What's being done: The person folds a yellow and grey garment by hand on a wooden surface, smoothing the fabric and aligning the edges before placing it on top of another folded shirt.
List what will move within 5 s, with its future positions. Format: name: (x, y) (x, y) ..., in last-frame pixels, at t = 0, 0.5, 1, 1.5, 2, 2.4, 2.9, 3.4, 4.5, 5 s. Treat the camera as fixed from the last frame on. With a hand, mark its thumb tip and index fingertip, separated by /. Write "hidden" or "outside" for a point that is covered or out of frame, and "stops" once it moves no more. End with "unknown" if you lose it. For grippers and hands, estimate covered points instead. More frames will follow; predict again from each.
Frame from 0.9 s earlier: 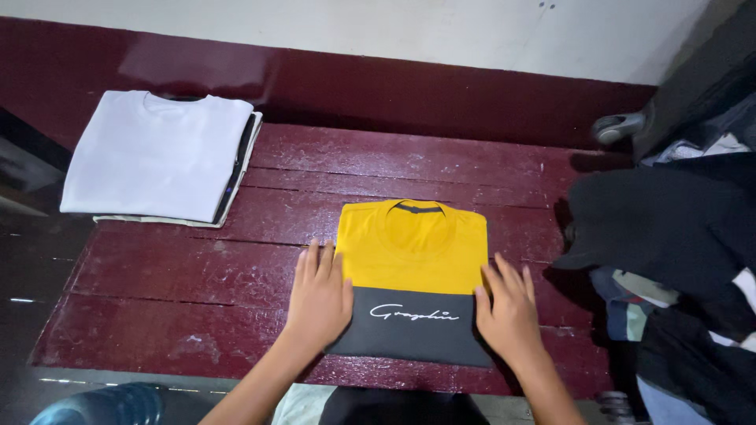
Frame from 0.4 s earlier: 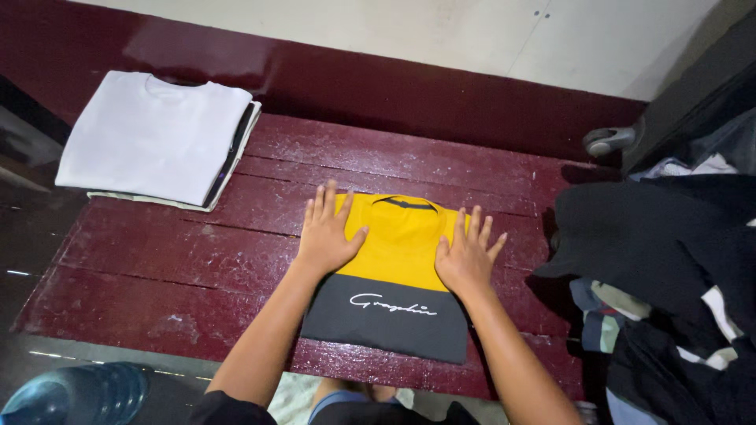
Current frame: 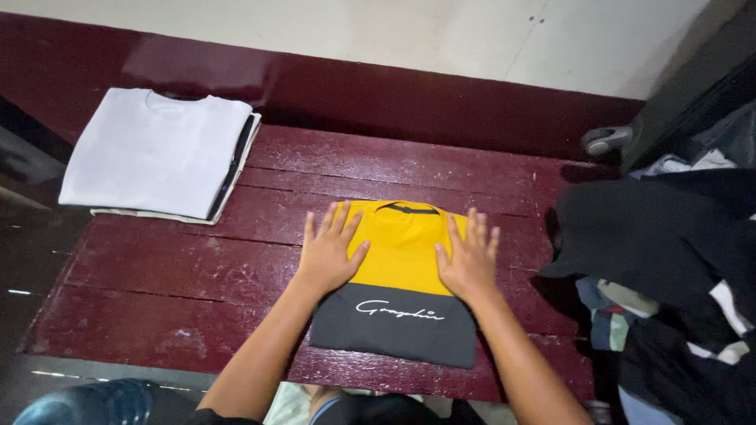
yellow and grey folded T-shirt: (397, 281) (397, 281) (397, 281) (397, 281) (397, 281) (397, 281) (397, 281) (397, 281) (397, 281) (380, 281)
left hand: (365, 243)/(354, 211) (343, 232)/(346, 209) (336, 231)/(342, 206) (337, 225)/(345, 204) (474, 257)/(475, 225) (466, 273)/(466, 245) (340, 309)/(337, 267) (351, 242)/(343, 212) (327, 251)/(320, 216) (314, 258)/(301, 248)
right hand: (440, 244)/(454, 214) (407, 228)/(400, 209) (397, 239)/(393, 217) (351, 360)/(349, 358) (413, 323)/(428, 287) (462, 350)/(458, 336) (419, 330)/(423, 291) (412, 250)/(427, 221) (439, 246)/(449, 220) (440, 263)/(457, 260)

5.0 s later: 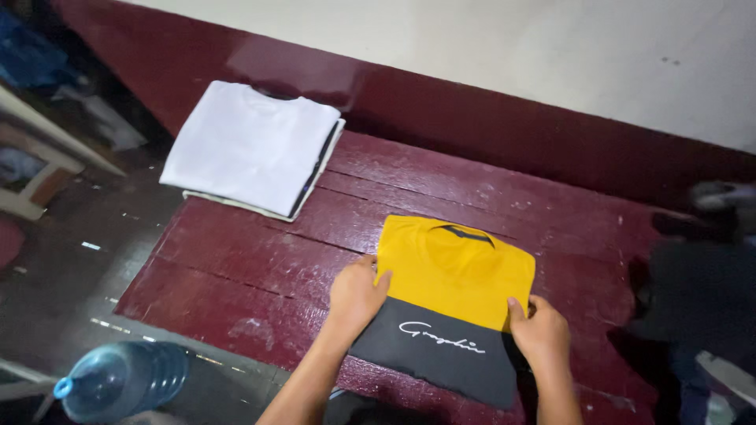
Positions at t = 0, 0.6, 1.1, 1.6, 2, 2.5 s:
yellow and grey folded T-shirt: (446, 307) (437, 301) (295, 198) (258, 135) (255, 131) (244, 129)
left hand: (386, 272)/(373, 259) (373, 283)/(366, 272) (209, 167)/(205, 156) (191, 109)/(181, 116) (189, 109)/(180, 113) (218, 120)/(216, 115)
right hand: (511, 299)/(528, 299) (503, 304)/(504, 286) (376, 192)/(385, 162) (321, 135)/(334, 119) (319, 147)/(332, 132) (272, 140)/(274, 122)

